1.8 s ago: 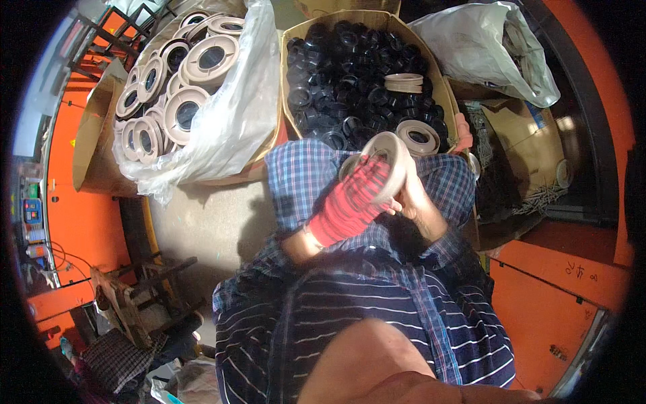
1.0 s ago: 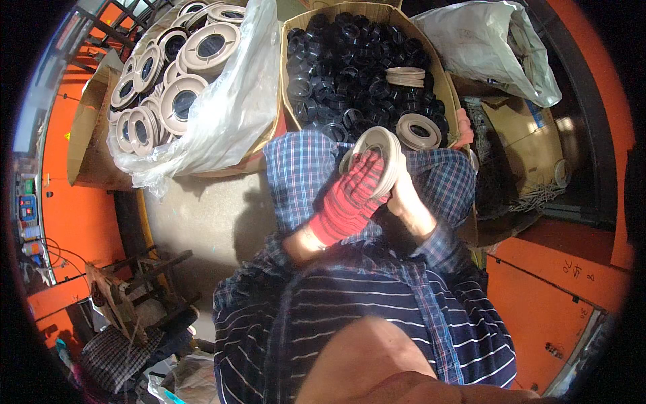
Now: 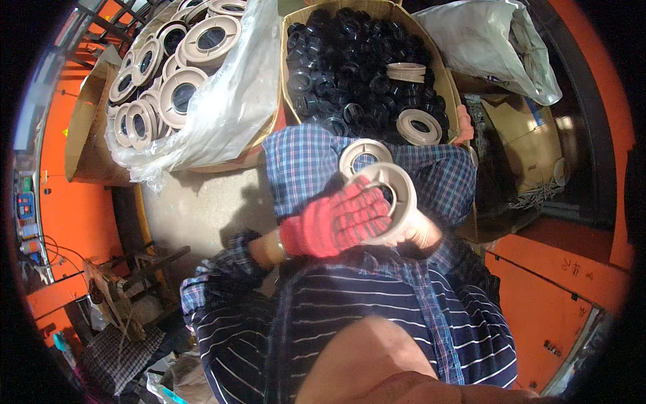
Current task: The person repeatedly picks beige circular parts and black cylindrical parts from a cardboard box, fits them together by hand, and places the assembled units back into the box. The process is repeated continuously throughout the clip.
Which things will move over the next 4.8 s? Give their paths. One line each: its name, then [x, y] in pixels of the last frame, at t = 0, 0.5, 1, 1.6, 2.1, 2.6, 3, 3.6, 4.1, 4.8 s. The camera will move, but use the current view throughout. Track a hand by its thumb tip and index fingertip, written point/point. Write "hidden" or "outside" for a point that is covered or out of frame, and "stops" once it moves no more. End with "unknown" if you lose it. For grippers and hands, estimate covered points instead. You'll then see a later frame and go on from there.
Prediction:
beige plastic ring: [384, 203] [235, 110] [130, 56] stops
beige plastic ring: [363, 160] [366, 163] [358, 130] [368, 141] [386, 221] [217, 93] [145, 45] stops
beige plastic ring: [418, 126] [418, 126] [418, 126] [418, 126] [418, 126] [416, 104] [337, 121] [355, 147] [368, 152] [374, 158]
black cylindrical cap: [382, 199] [232, 104] [133, 54] [133, 54] [133, 54] hidden hidden hidden hidden hidden
black cylindrical cap: hidden [374, 119] [410, 125] [379, 144] [384, 216] [230, 100] [145, 44] stops
black cylindrical cap: hidden hidden hidden hidden hidden hidden [380, 96] [371, 148] [381, 153] [378, 149]
left hand: [352, 224]/[376, 207] [371, 186]/[365, 160] [357, 147]/[354, 123] [372, 170]/[366, 140] [350, 236]/[378, 230] [278, 89]/[275, 61] [336, 132]/[330, 116] [356, 157]/[356, 138] [372, 172]/[362, 144] [374, 184]/[365, 153]
right hand: [381, 180]/[368, 184] [373, 132]/[372, 124] [396, 148]/[411, 115] [376, 150]/[381, 128] [383, 200]/[372, 179] [400, 128]/[411, 122] [376, 111]/[379, 95] [367, 165]/[374, 127] [377, 153]/[383, 143] [380, 155]/[376, 149]

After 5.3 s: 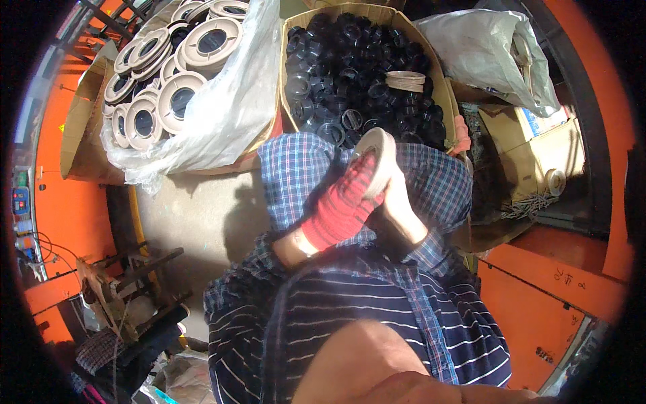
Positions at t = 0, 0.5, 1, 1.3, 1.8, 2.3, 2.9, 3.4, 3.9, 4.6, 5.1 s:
beige plastic ring: [376, 163] [213, 49] [192, 38] [182, 33] [182, 33] [182, 33] [182, 33] [182, 33] hidden hidden hidden
beige plastic ring: [406, 77] [405, 73] [421, 73] [356, 128] [350, 146] [353, 150] [355, 169] [360, 204] [242, 88] [160, 17] [160, 17]
beige plastic ring: [405, 86] [405, 86] [399, 82] [374, 83] [374, 83] [374, 83] [374, 83] [374, 83] [369, 72] [346, 132] [363, 178]
black cylindrical cap: [372, 157] [219, 41] hidden hidden hidden hidden hidden hidden hidden hidden hidden
black cylindrical cap: hidden hidden hidden [404, 104] [368, 148] [367, 154] [367, 172] [361, 204] [252, 96] [161, 17] [161, 17]
black cylindrical cap: hidden hidden hidden hidden hidden hidden hidden hidden hidden [367, 127] [373, 176]
left hand: [376, 195]/[371, 162] [239, 96]/[232, 58] [356, 114]/[351, 97] [353, 133]/[356, 125] [346, 152]/[344, 130] [354, 167]/[347, 142] [356, 182]/[351, 156] [336, 227]/[364, 217] [313, 104]/[318, 86] [341, 134]/[344, 121] [358, 182]/[360, 160]
right hand: [370, 161]/[367, 150] [393, 85]/[400, 91] [425, 64]/[419, 72] [392, 116]/[408, 106] [366, 164]/[372, 121] [359, 165]/[374, 135] [355, 179]/[372, 155] [362, 199]/[343, 202] [369, 100]/[372, 83] [377, 122]/[380, 106] [361, 186]/[372, 154]

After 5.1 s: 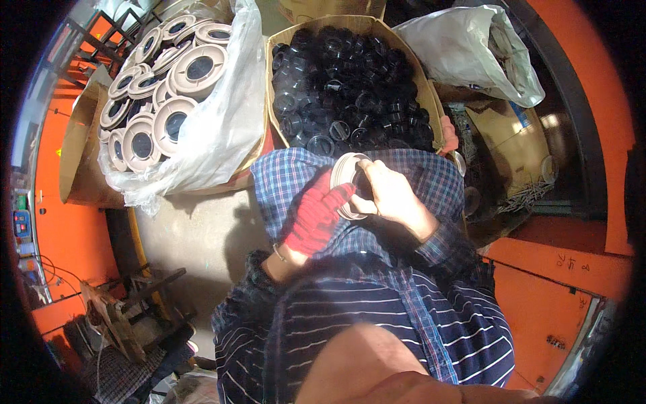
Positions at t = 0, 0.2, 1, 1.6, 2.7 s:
beige plastic ring: [350, 186] [350, 177] [301, 142] hidden hidden
left hand: [347, 191]/[348, 170] [357, 195]/[346, 166] [279, 198]/[267, 156] [359, 172]/[348, 151] [379, 203]/[379, 187]
right hand: [352, 195]/[360, 162] [356, 181]/[361, 164] [372, 165]/[351, 191] [371, 167]/[373, 131] [352, 154]/[344, 136]

